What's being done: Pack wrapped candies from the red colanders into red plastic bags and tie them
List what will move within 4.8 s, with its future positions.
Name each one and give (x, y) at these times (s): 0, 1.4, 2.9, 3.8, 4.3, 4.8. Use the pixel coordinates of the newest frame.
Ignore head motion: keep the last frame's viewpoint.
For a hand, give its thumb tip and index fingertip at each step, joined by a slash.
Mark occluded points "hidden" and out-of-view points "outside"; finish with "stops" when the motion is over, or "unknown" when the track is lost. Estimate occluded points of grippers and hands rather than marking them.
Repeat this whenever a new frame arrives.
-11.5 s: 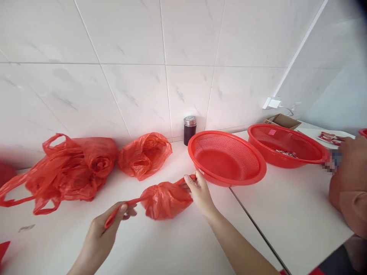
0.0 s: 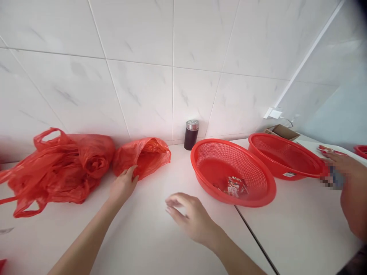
small red plastic bag: hidden (177, 248) (188, 243) (192, 241) stops
large red and white candy packet: (233, 189) (233, 189) (233, 189) (223, 183) (220, 181) (187, 218)
left hand: (138, 175)/(138, 168) (178, 213)/(181, 210) (160, 201)/(164, 204) unknown
right hand: (169, 207)/(165, 203) (190, 213)/(182, 208) outside/(191, 259) (223, 197)/(218, 190) (227, 188)/(223, 178) (191, 229)/(188, 208)

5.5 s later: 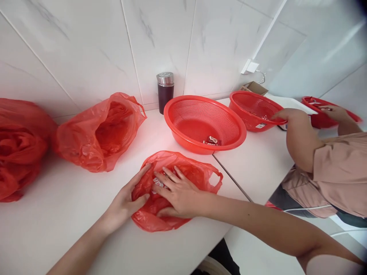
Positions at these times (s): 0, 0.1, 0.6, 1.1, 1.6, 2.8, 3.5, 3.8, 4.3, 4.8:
dark red candy packet with white label: (212, 141) (212, 141) (211, 141) (199, 127) (187, 171) stops
red candy packet with round logo: hidden hidden hidden hidden hidden (210, 145) (207, 140) (194, 177) (195, 181) (195, 181)
right hand: (156, 220)/(151, 188) (156, 216)/(152, 193) (212, 148)/(209, 142) (201, 120)/(197, 119) (191, 161)/(183, 155) (206, 153)/(201, 152) (205, 135)/(196, 131) (195, 174)/(178, 169) (196, 146)/(190, 134) (196, 132)/(191, 131)

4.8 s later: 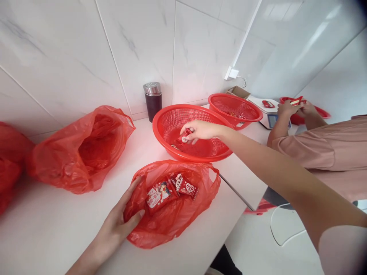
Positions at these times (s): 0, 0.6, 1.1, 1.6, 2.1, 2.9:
small bright red candy packet: (186, 137) (170, 183) stops
maroon candy packet: (175, 147) (176, 146) (176, 146) (173, 158) (156, 188) (156, 188)
right hand: (186, 140)/(181, 138) (181, 143)/(172, 141) (177, 153)/(170, 150) (174, 153)/(173, 158) (175, 184)/(168, 183) (190, 174)/(176, 174)

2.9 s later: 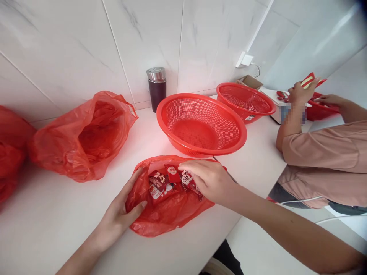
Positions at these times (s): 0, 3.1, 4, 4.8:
small red plastic bag: (174, 197) (126, 196) hidden (136, 217)
right hand: (195, 168)/(179, 167) (237, 14)/outside unknown

